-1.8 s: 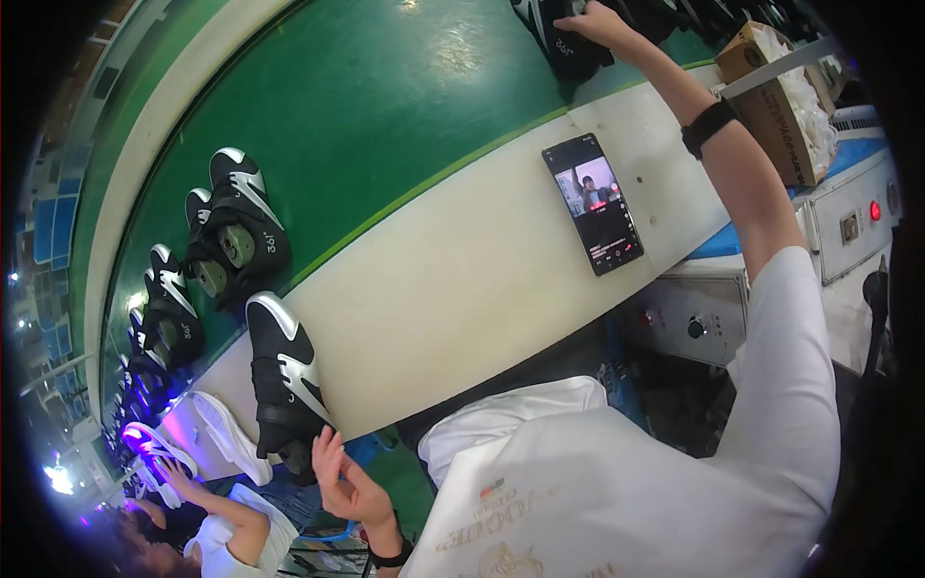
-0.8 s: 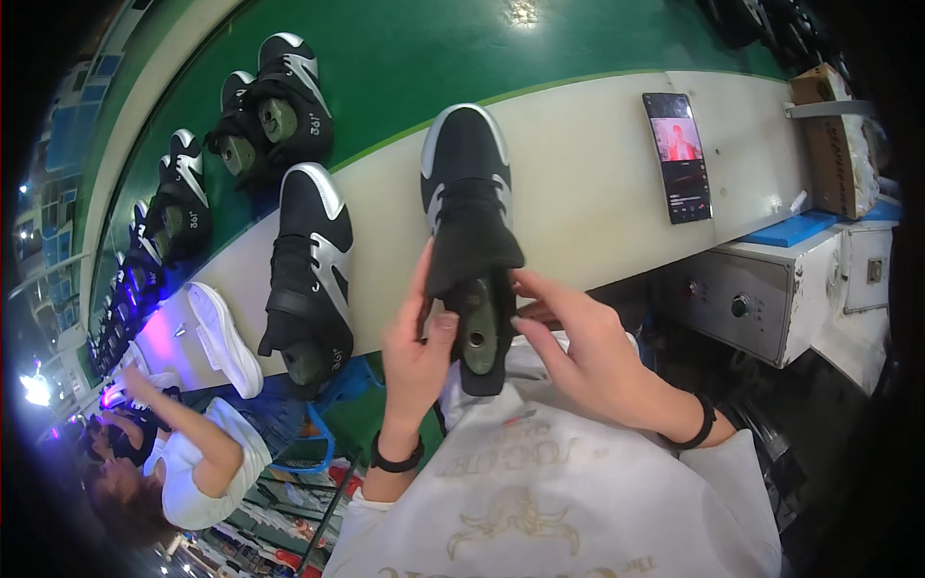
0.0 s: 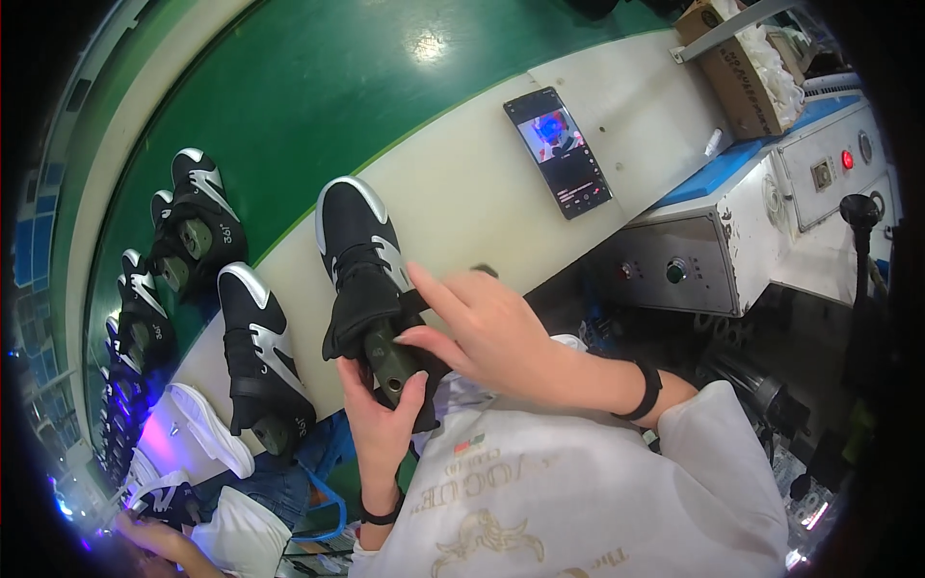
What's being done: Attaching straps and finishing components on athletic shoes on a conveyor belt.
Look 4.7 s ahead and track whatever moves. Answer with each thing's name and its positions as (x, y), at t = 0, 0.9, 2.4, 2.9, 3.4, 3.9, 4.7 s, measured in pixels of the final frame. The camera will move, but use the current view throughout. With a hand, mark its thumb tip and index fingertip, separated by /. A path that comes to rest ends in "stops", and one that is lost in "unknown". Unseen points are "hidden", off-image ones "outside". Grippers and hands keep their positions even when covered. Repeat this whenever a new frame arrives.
black and silver sneaker: (263, 354) (263, 354) (263, 354) (263, 354) (254, 346) (276, 262) (282, 214)
black and silver sneaker: (369, 289) (379, 285) (429, 304) (438, 291) (396, 330) (354, 360) (273, 265)
left hand: (422, 375)/(362, 336) (384, 362)/(341, 305) (408, 384)/(389, 370) (416, 362)/(395, 348) (403, 403)/(374, 394) (381, 411)/(348, 407) (301, 326)/(250, 306)
right hand: (420, 341)/(416, 279) (417, 340)/(392, 289) (347, 325)/(350, 307) (363, 324)/(365, 315) (261, 424)/(235, 389) (231, 197)/(236, 207) (319, 269)/(282, 244)

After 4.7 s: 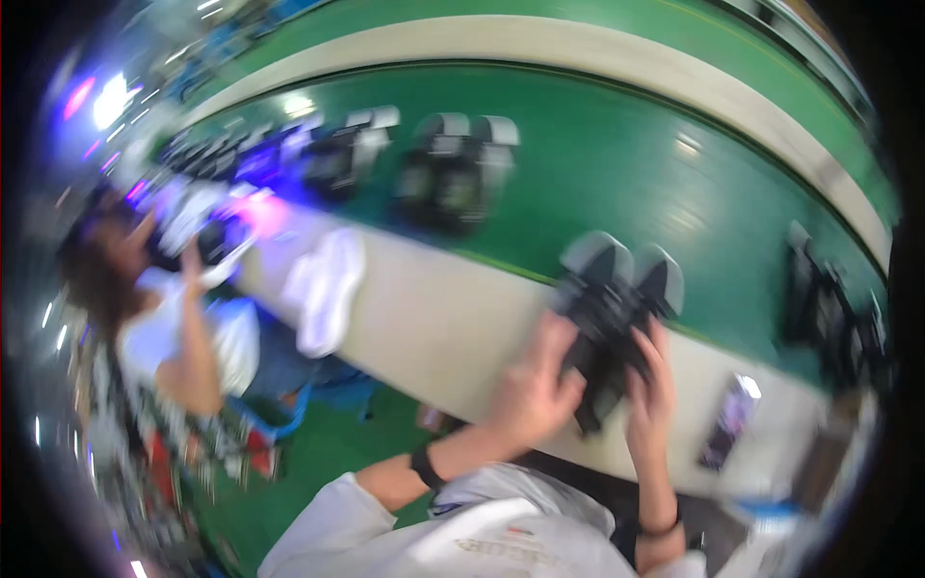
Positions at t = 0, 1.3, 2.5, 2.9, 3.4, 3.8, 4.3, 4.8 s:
black and silver sneaker: (646, 311) (613, 227) stops
black and silver sneaker: (590, 311) (561, 214) stops
black and silver sneaker: hidden (722, 286) (549, 392) (555, 392) (574, 387) (576, 389) (585, 387) (575, 364)
left hand: (576, 371)/(563, 318) (488, 384)/(500, 347) (489, 437)/(508, 382) (482, 371)/(492, 356) (479, 456)/(497, 454) (483, 448)/(486, 435) (524, 412)/(525, 381) (515, 340)/(512, 322)
right hand: (626, 363)/(631, 326) (735, 291)/(734, 294) (500, 438)/(509, 424) (494, 444)/(526, 407) (539, 448)/(530, 396) (528, 425)/(534, 391) (574, 376)/(591, 350) (531, 358)/(540, 352)

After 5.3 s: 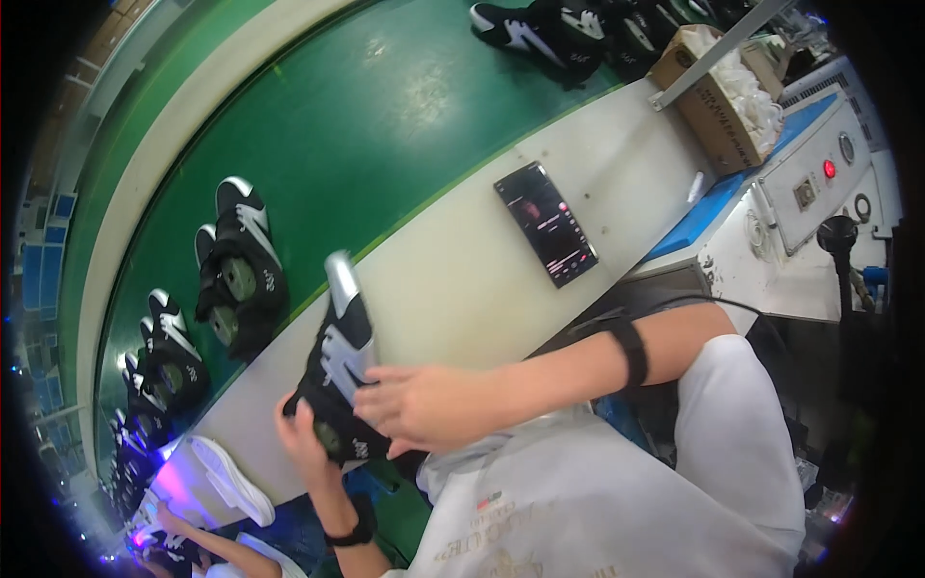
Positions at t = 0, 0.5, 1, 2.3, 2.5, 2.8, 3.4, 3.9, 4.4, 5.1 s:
black and silver sneaker: (341, 368) (303, 412) stops
black and silver sneaker: (538, 38) (540, 33) (520, 55) (396, 373) (395, 356) (407, 352) (411, 356) (407, 350) (391, 368) (420, 361)
left hand: (300, 404)/(294, 393) (299, 465)/(279, 462) (298, 462)/(275, 460) (448, 417)/(372, 360) (444, 416)/(403, 383) (435, 399)/(369, 360) (408, 421)/(387, 388) (438, 433)/(417, 397) (414, 420)/(392, 408) (414, 424)/(401, 411)
right hand: (396, 433)/(385, 417) (575, 40)/(605, 33) (511, 55)/(540, 51) (448, 396)/(427, 343) (400, 409)/(371, 393) (408, 422)/(393, 413) (455, 399)/(439, 370) (474, 400)/(455, 389) (428, 400)/(417, 379) (372, 382)/(368, 370)

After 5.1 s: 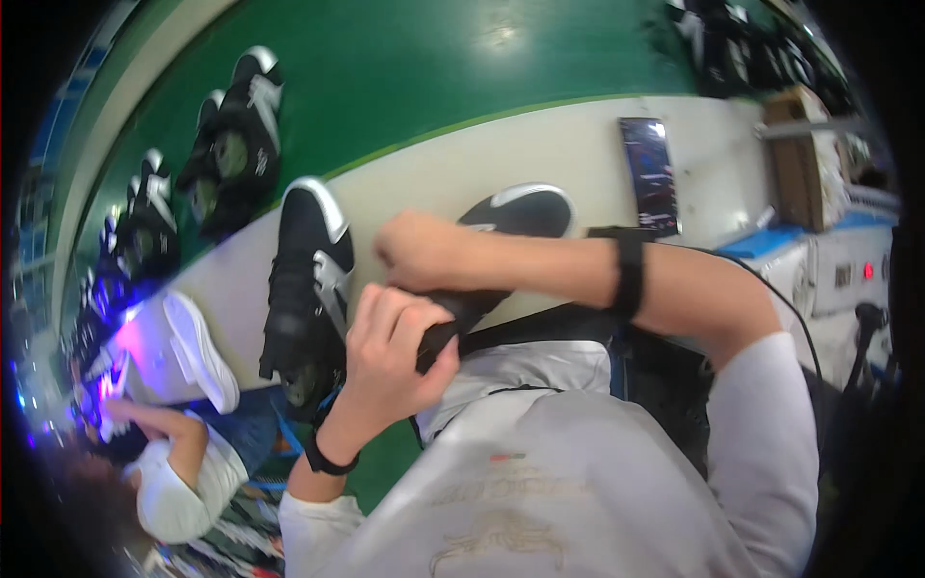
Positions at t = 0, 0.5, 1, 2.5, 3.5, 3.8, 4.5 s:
black and silver sneaker: (308, 289) (302, 282) (329, 248) (435, 48) stops
black and silver sneaker: (477, 267) (466, 283) (467, 291) (351, 67) stops
black and silver sneaker: hidden hidden hidden (705, 43) (628, 46) (530, 163) (520, 221)
left hand: (444, 340)/(442, 319) (422, 376)/(396, 348) (432, 380)/(392, 327) (343, 159)/(309, 131) (414, 283)/(389, 241) (501, 295)/(451, 242) (478, 335)/(443, 282)
right hand: (396, 280)/(394, 265) (288, 388)/(267, 351) (262, 265)/(262, 255) (487, 8)/outside (617, 34)/(605, 47) (537, 262)/(547, 203) (497, 296)/(482, 235)

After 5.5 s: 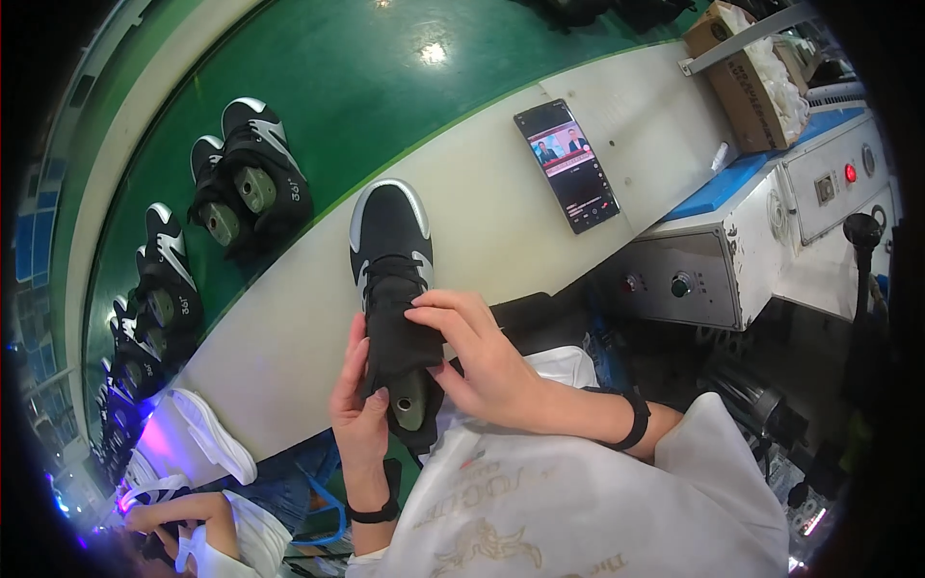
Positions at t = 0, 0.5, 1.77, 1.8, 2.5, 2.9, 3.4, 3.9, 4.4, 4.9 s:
black and silver sneaker: (396, 303) (402, 298) (390, 281) (392, 278) (409, 285) (332, 341) (307, 349) (307, 324) (321, 315) (321, 315)
black and silver sneaker: (567, 10) (567, 10) (567, 10) (567, 10) (567, 10) (567, 10) outside (490, 37) (424, 285) (453, 276)
left hand: (385, 385)/(362, 335) (393, 387)/(364, 342) (385, 370)/(358, 339) (385, 371)/(359, 340) (402, 354)/(378, 335) (329, 405)/(309, 400) (308, 403)/(289, 405) (325, 390)/(275, 375) (453, 366)/(368, 310) (462, 359)/(421, 311)
right hand: (435, 363)/(416, 316) (453, 356)/(443, 345) (400, 323)/(392, 301) (387, 317)/(385, 293) (354, 312)/(347, 303) (462, 20)/(475, 4) (537, 6)/outside (458, 75)/(466, 83) (460, 357)/(446, 303) (447, 367)/(435, 350)

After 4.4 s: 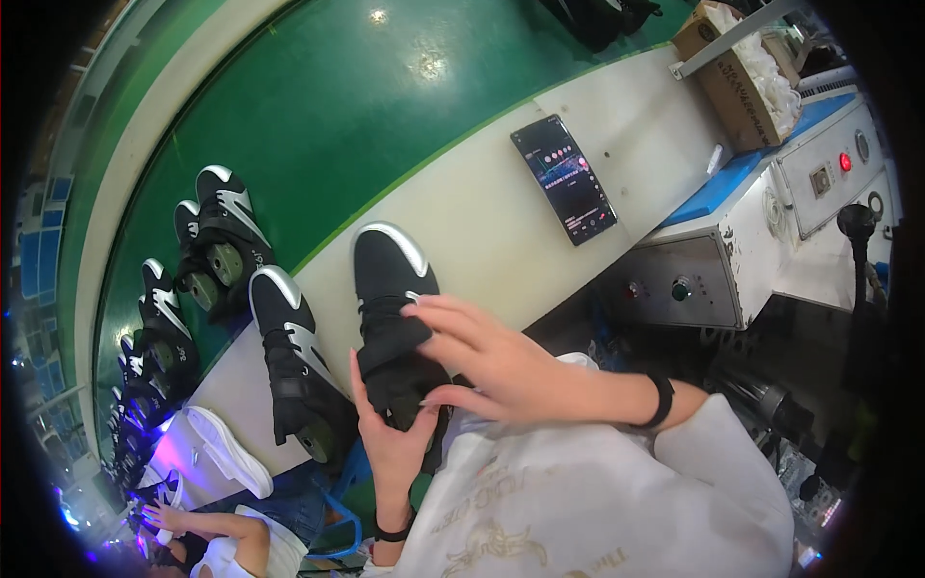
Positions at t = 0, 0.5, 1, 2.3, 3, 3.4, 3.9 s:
black and silver sneaker: (397, 329) (428, 315) (442, 314) (454, 291) (473, 294) (486, 290) (482, 288)
left hand: (434, 400)/(351, 350) (445, 391)/(404, 346) (398, 375)/(389, 355) (455, 376)/(427, 357) (461, 362)/(450, 340) (477, 362)/(467, 339) (466, 358)/(455, 337)
right hand: (435, 396)/(417, 347) (425, 405)/(410, 391) (436, 398)/(423, 372) (477, 362)/(442, 350) (517, 351)/(542, 390) (490, 360)/(512, 398) (503, 368)/(527, 408)

